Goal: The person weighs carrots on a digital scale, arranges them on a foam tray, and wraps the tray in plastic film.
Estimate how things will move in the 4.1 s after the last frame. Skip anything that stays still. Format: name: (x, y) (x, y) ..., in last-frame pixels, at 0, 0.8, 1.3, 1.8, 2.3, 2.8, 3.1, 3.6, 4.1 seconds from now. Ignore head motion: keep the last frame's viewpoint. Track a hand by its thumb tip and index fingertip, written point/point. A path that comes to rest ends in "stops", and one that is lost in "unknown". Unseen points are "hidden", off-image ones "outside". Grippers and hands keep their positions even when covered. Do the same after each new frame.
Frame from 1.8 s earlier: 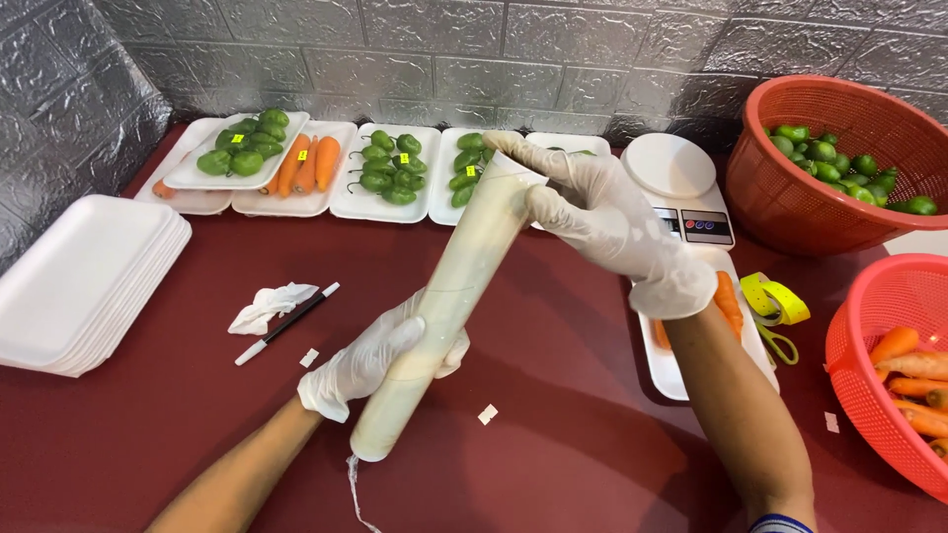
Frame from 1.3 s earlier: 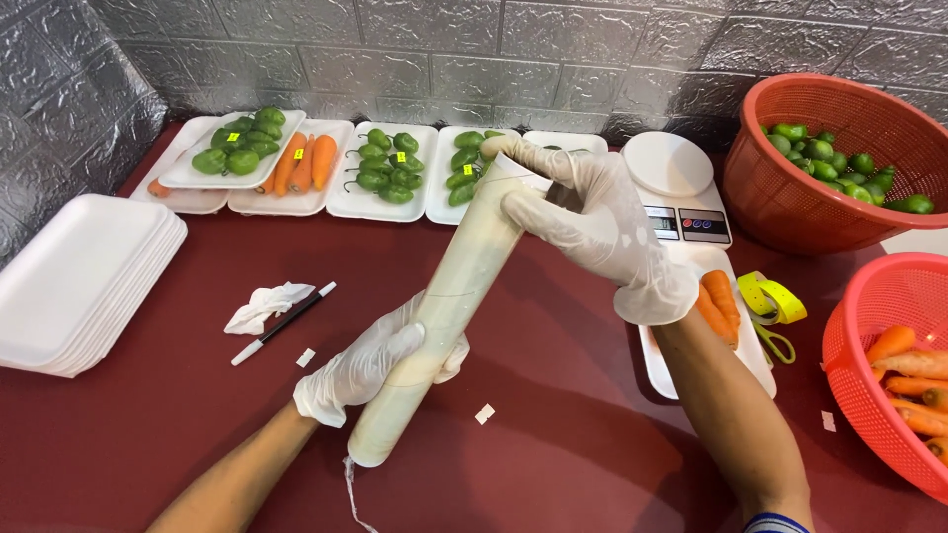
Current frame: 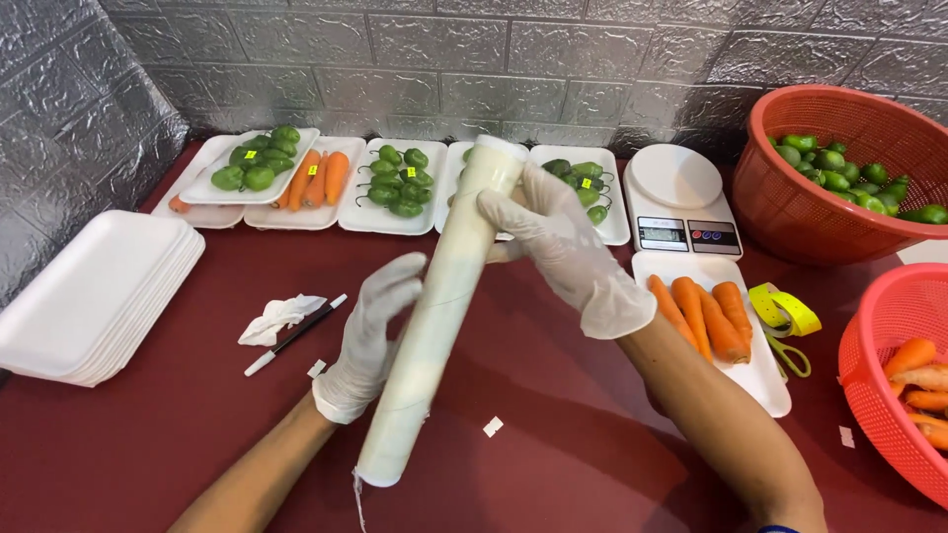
roll of clear plastic film: (440, 308) (460, 281) (467, 293) (468, 296) (458, 290) (448, 278) (450, 278) (445, 279) (443, 273)
left hand: (439, 312)/(421, 281) (437, 323)/(446, 259) (440, 332)/(443, 267) (441, 333)/(444, 270) (434, 325)/(438, 262) (425, 316)/(431, 254) (427, 315)/(433, 256) (422, 313)/(430, 253) (424, 309)/(426, 249)
right hand: (469, 196)/(473, 166) (492, 192)/(489, 134) (527, 210)/(504, 136) (541, 196)/(501, 147) (524, 210)/(511, 116) (493, 228)/(500, 112) (486, 225)/(494, 119) (473, 247)/(506, 111) (448, 254)/(444, 156)

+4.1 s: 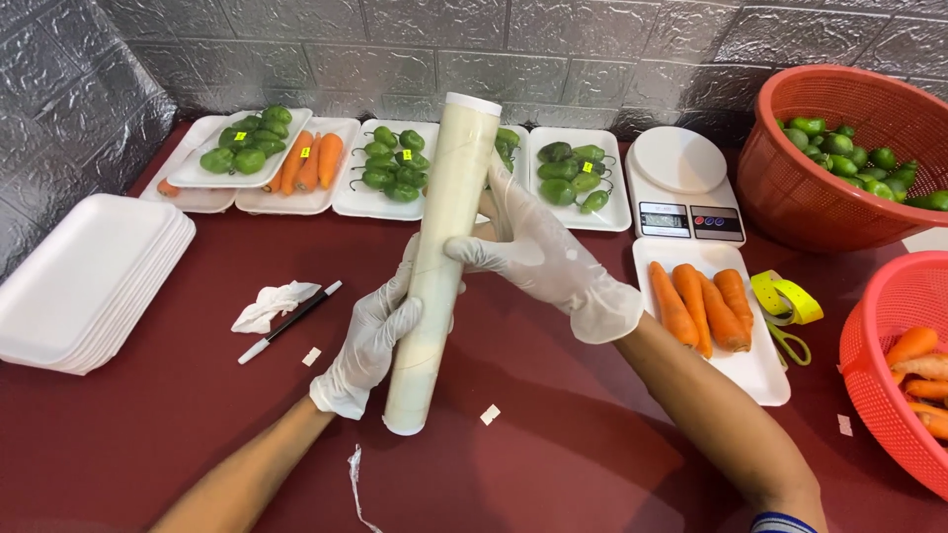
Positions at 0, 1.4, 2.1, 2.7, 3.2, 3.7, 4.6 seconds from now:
roll of clear plastic film: (440, 264) (433, 252) (380, 228) (369, 222) (349, 216) (327, 200) (440, 264)
left hand: (421, 301)/(422, 238) (414, 293)/(414, 235) (380, 269)/(362, 204) (364, 269)/(351, 205) (342, 253)/(332, 200) (327, 249)/(313, 192) (423, 321)/(414, 242)
right hand: (444, 245)/(440, 141) (424, 278)/(436, 157) (417, 340)/(388, 226) (410, 350)/(397, 243) (431, 373)/(408, 233) (419, 375)/(391, 256) (538, 137)/(540, 131)

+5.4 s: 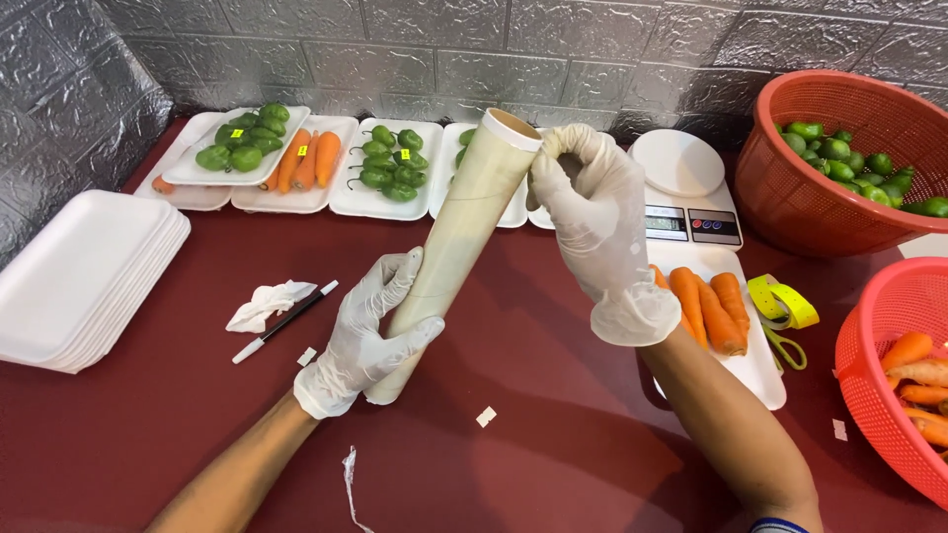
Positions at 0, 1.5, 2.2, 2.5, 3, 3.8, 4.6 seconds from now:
roll of clear plastic film: (449, 259) (442, 254) (437, 254) (436, 263) (420, 246) (428, 248) (398, 224)
left hand: (436, 323)/(417, 256) (428, 320)/(411, 244) (413, 313)/(403, 240) (408, 313)/(408, 243) (402, 290)/(390, 224) (409, 288)/(402, 225) (395, 268)/(367, 208)
right hand: (525, 149)/(529, 174) (523, 150)/(514, 150) (527, 135)/(522, 149) (531, 132)/(528, 147) (478, 175)/(452, 183) (473, 188)/(467, 197) (423, 238)/(419, 248)

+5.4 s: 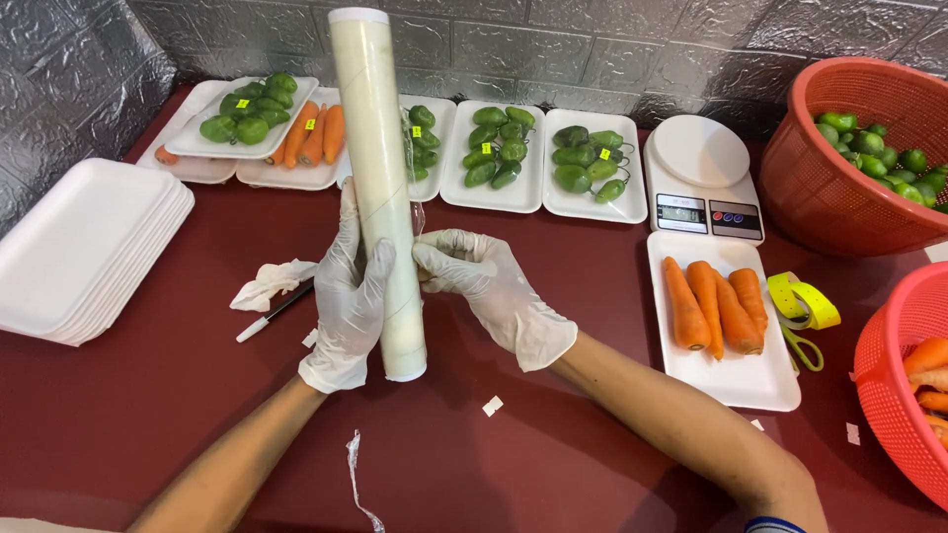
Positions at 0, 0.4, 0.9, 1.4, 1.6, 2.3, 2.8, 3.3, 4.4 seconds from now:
roll of clear plastic film: (382, 197) (382, 197) (354, 184) (341, 178) (323, 175) (397, 216) (442, 253) (436, 248) (445, 266)
left hand: (380, 241)/(346, 185) (378, 239)/(345, 185) (350, 224)/(315, 177) (331, 210)/(312, 174) (320, 203)/(302, 168) (361, 240)/(403, 206) (412, 265)/(440, 213) (406, 267)/(431, 213) (448, 307)/(445, 257)
right hand: (406, 250)/(407, 251) (421, 242)/(414, 252) (396, 267)/(400, 271) (408, 259)/(406, 265) (394, 302)/(395, 289) (499, 157)/(451, 171) (526, 140)/(501, 139) (572, 116)/(522, 126) (531, 149)/(518, 170)

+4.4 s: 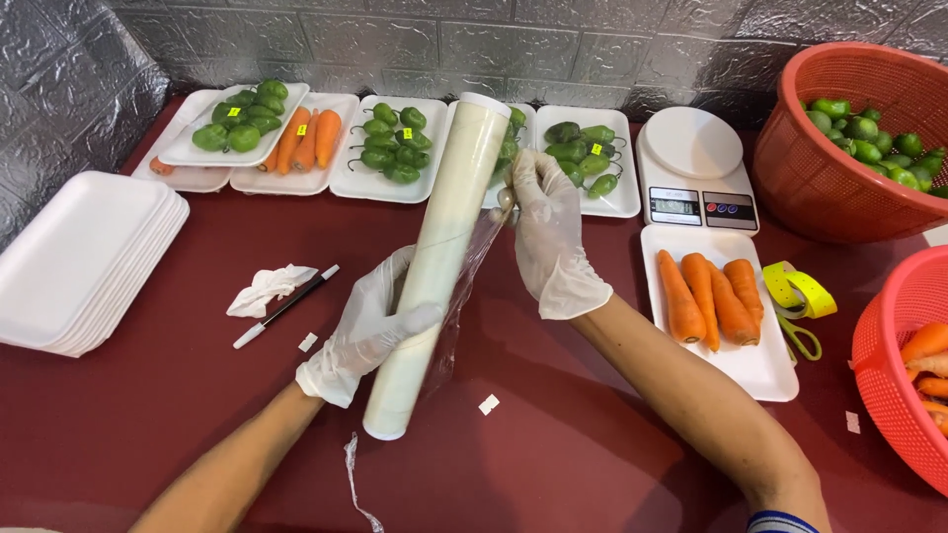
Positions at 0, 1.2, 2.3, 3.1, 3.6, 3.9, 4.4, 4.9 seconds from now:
roll of clear plastic film: (437, 266) (386, 232) (397, 231) (342, 215) (314, 201) (321, 207) (378, 243) (419, 269)
left hand: (440, 308)/(437, 257) (387, 248)/(402, 258) (414, 247)/(380, 197) (330, 212)/(354, 204) (308, 191)/(328, 190) (315, 191)/(338, 204) (365, 228)/(395, 238) (421, 256)/(444, 231)
right hand: (519, 146)/(507, 168) (446, 210)/(410, 232) (454, 223)/(446, 241) (416, 244)/(382, 268) (403, 271)/(403, 272) (409, 269)/(401, 279) (469, 198)/(431, 217) (497, 182)/(484, 199)

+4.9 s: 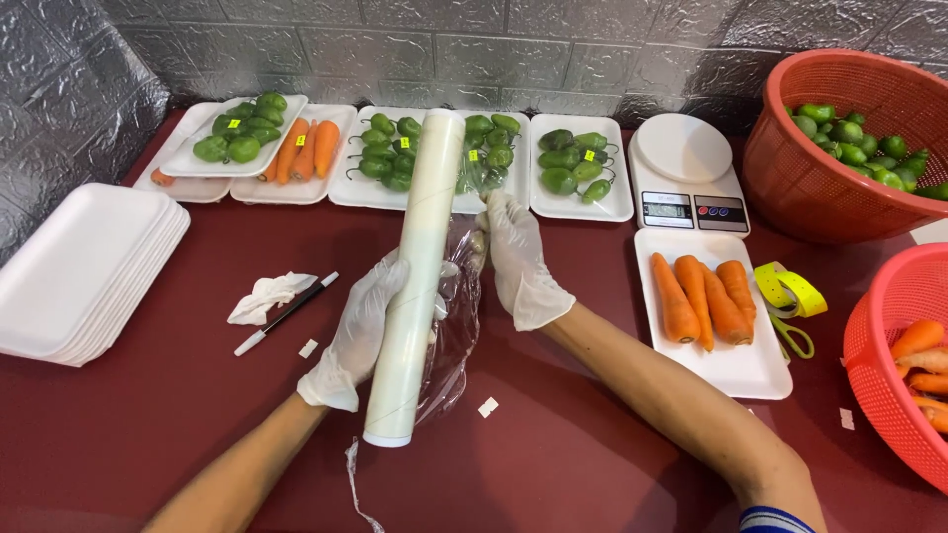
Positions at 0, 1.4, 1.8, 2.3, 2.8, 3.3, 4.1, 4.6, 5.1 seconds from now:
roll of clear plastic film: (416, 275) (387, 269) (390, 274) (400, 261) (383, 242) (342, 231) (297, 239) (236, 250) (262, 266)
left hand: (418, 261)/(440, 237) (387, 259)/(406, 269) (392, 263)/(408, 272) (412, 274)/(408, 250) (382, 248)/(392, 234) (346, 220)/(346, 211) (305, 211)/(314, 231) (225, 218)/(243, 211) (284, 237)/(285, 228)
right hand: (492, 189)/(479, 205) (503, 181)/(488, 195) (494, 174)/(469, 188) (519, 168)/(511, 178) (516, 159)/(497, 174) (426, 270)/(386, 300) (423, 293)/(414, 302) (413, 313)/(410, 321) (446, 326)/(442, 334)

